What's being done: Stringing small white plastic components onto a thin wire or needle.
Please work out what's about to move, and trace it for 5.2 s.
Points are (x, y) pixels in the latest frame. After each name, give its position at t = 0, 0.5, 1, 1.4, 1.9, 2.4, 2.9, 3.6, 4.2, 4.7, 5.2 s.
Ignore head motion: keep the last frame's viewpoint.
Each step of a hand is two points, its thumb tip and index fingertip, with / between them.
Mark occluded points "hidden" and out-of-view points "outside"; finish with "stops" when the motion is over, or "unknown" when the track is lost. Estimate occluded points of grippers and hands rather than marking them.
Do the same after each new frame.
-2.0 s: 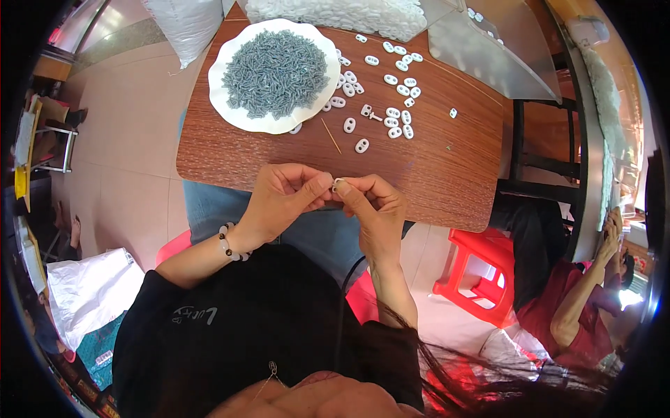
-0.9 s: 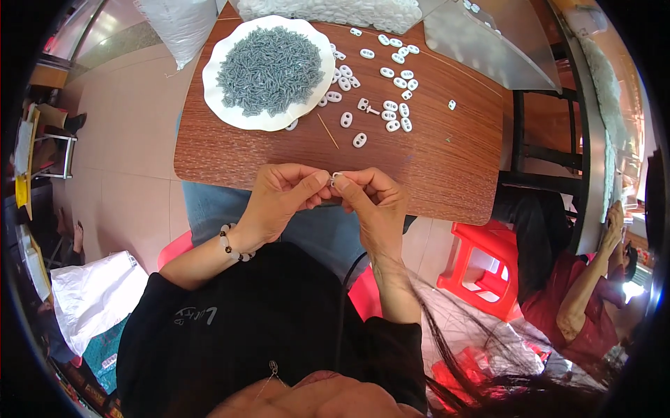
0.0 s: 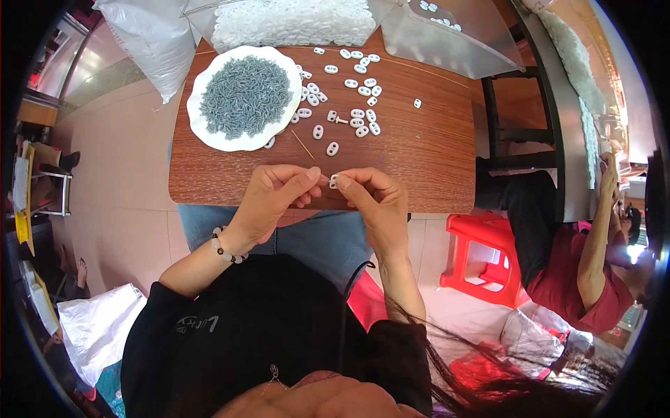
small white plastic cord-lock insert: (334, 182) (328, 180) (356, 170) (379, 166) (385, 162) (362, 171) (360, 170) (359, 170) (355, 171) (357, 173) (360, 188)
small grey metal spring: (326, 179) (322, 178) (349, 166) (372, 162) (378, 158) (353, 168) (352, 167) (351, 167) hidden hidden hidden
white oval two-hole cord-lock shell: (351, 84) (351, 84) (351, 84) (351, 85) (354, 127) (342, 163) (342, 162) (341, 162) (346, 168) (350, 169) (353, 184)
left hand: (313, 174)/(324, 182) (312, 177)/(319, 182) (316, 150)/(318, 147) (346, 89)/(346, 76) (350, 124)/(350, 132) (334, 156)/(343, 165) (335, 158)/(341, 162) (334, 157)/(339, 163) (339, 165)/(341, 166) (343, 164)/(351, 169) (348, 179)/(355, 189)
right hand: (345, 180)/(340, 176) (338, 178)/(334, 175) (364, 170)/(361, 168) (386, 166)/(383, 164) (393, 162)/(389, 160) (371, 171)/(369, 168) (367, 172)/(367, 169) (366, 171)/(366, 169) (359, 173)/(361, 169) (362, 175)/(360, 161) (364, 191)/(342, 163)

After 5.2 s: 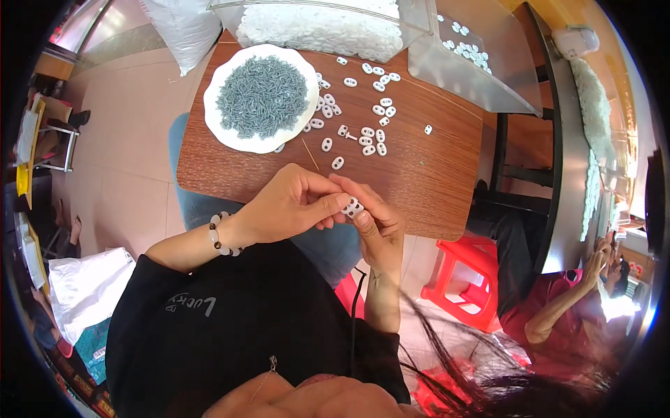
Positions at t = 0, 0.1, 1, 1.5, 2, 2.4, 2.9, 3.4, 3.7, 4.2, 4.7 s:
small white plastic cord-lock insert: (356, 210) (356, 211) (356, 223) (354, 226) hidden hidden hidden hidden hidden hidden hidden
white oval two-hole cord-lock shell: (351, 206) (350, 208) (353, 220) (351, 224) (350, 227) (352, 228) (371, 178) (373, 169) (377, 165) (459, 90) hidden
left hand: (347, 201)/(352, 209) (346, 204)/(349, 213) (348, 216)/(343, 237) (346, 220)/(343, 239) (346, 227)/(352, 239) (348, 223)/(354, 238) (365, 174)/(367, 194) (367, 157)/(367, 186) (364, 147)/(375, 173) (337, 153)/(356, 169) (296, 177)/(306, 199)
right hand: (359, 215)/(344, 183) (357, 217)/(344, 185) (358, 231)/(342, 197) (356, 232)/(340, 204) (352, 235)/(341, 211) (350, 234)/(343, 208) (390, 205)/(373, 154) (390, 181)/(385, 153) (402, 164)/(388, 153) (462, 95)/(468, 93) (468, 73)/(470, 72)

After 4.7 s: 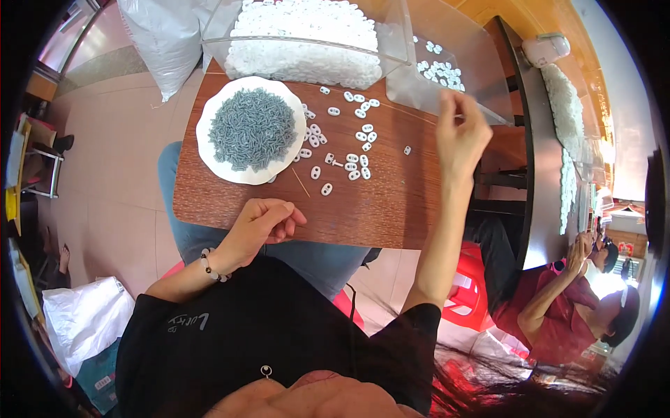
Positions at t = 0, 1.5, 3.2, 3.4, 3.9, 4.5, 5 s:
small grey metal spring: hidden hidden (268, 156) (268, 156) (267, 154) (274, 146) (267, 141)
left hand: (291, 205)/(301, 225) (243, 145)/(240, 139) (263, 153)/(268, 143) (264, 154)/(269, 143) (263, 153)/(266, 140) (266, 152)/(268, 148) (263, 144)/(262, 143)
right hand: (444, 98)/(445, 96) (355, 162)/(357, 162) (278, 160)/(276, 154) (277, 160)/(277, 154) (276, 155)/(276, 150) (282, 144)/(280, 152) (274, 145)/(276, 148)

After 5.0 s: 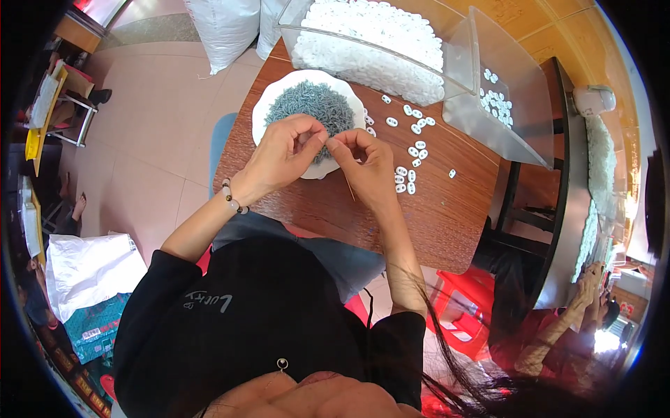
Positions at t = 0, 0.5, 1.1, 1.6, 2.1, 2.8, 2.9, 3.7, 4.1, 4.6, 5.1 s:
small grey metal spring: (327, 139) (330, 138) (331, 137) (327, 138) (341, 157) (358, 184) (360, 186) hidden hidden (367, 212) (363, 210)
left hand: (322, 141)/(320, 140) (326, 139)/(324, 136) (321, 141)/(322, 134) (322, 141)/(321, 138) (302, 122)/(301, 139) (360, 180)/(354, 195) (358, 182)/(356, 192) (355, 193)/(357, 200) (352, 196)/(354, 199) (362, 210)/(361, 211) (359, 210)/(357, 210)
right hand: (333, 144)/(333, 148) (334, 143)/(335, 142) (336, 143)/(334, 143) (334, 145)/(332, 144) (330, 140)/(331, 132) (368, 194)/(371, 188) (368, 197)/(372, 192) (369, 210)/(375, 198) (376, 208)/(376, 200) (380, 216)/(381, 207) (373, 217)/(373, 210)

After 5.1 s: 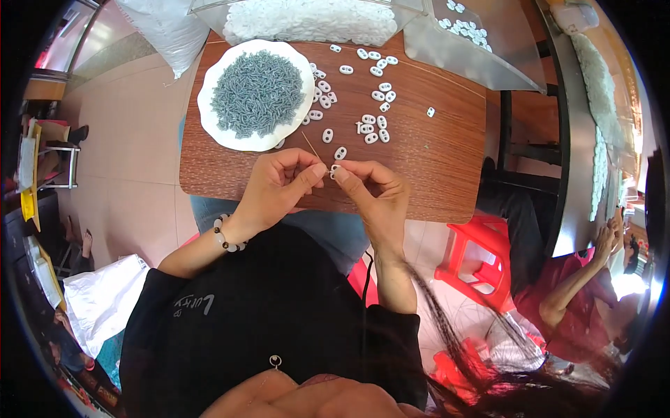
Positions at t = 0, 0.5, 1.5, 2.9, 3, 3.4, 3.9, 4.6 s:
small white plastic cord-lock insert: (335, 171) (331, 172) (330, 169) (328, 170) (329, 169) (337, 168) (343, 171) (387, 197)
small grey metal spring: (328, 170) (326, 172) (325, 169) hidden hidden (328, 165) (335, 168) (382, 192)
left hand: (322, 171)/(323, 172) (321, 171)/(322, 170) (319, 167)/(322, 173) (322, 167)/(325, 173) (321, 166)/(324, 173) (311, 152)/(323, 164) (325, 161)/(331, 169) (377, 150)/(379, 131)
right hand: (340, 176)/(340, 167) (336, 175)/(337, 167) (335, 172)/(333, 164) (336, 171)/(333, 166) (336, 170)/(333, 165) (343, 169)/(341, 163) (350, 173)/(348, 166) (392, 200)/(393, 192)

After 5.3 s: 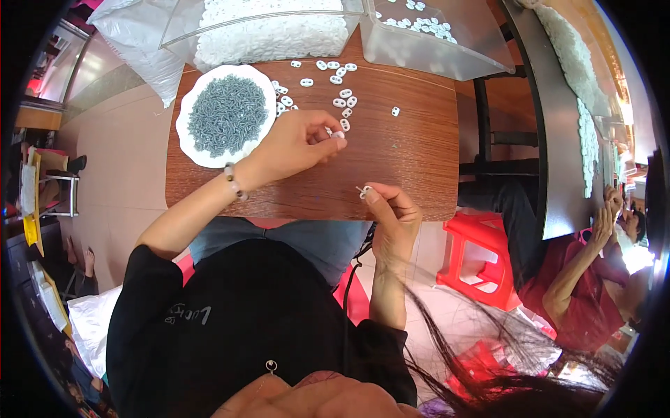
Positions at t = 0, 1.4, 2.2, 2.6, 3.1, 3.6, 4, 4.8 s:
small white plastic cord-lock insert: (365, 192) (309, 176) (309, 186) (308, 186) (306, 184) (306, 188) (303, 194) (310, 214)
small grey metal spring: (358, 188) hidden (300, 184) (300, 184) (300, 183) hidden hidden hidden
white oval two-hole cord-lock shell: (338, 137) (306, 185) (289, 176) (292, 179) (294, 180) (296, 186) (297, 191) (306, 212)
left hand: (339, 147)/(335, 142) (299, 178)/(305, 175) (279, 173)/(294, 163) (284, 177)/(298, 167) (285, 178)/(297, 170) (285, 184)/(298, 176) (289, 189)/(300, 180) (299, 210)/(306, 214)
right hand: (369, 195)/(370, 186) (315, 178)/(312, 171) (314, 187)/(316, 178) (311, 187)/(313, 180) (310, 186)/(312, 179) (310, 190)/(310, 184) (307, 195)/(308, 189) (308, 221)/(297, 184)

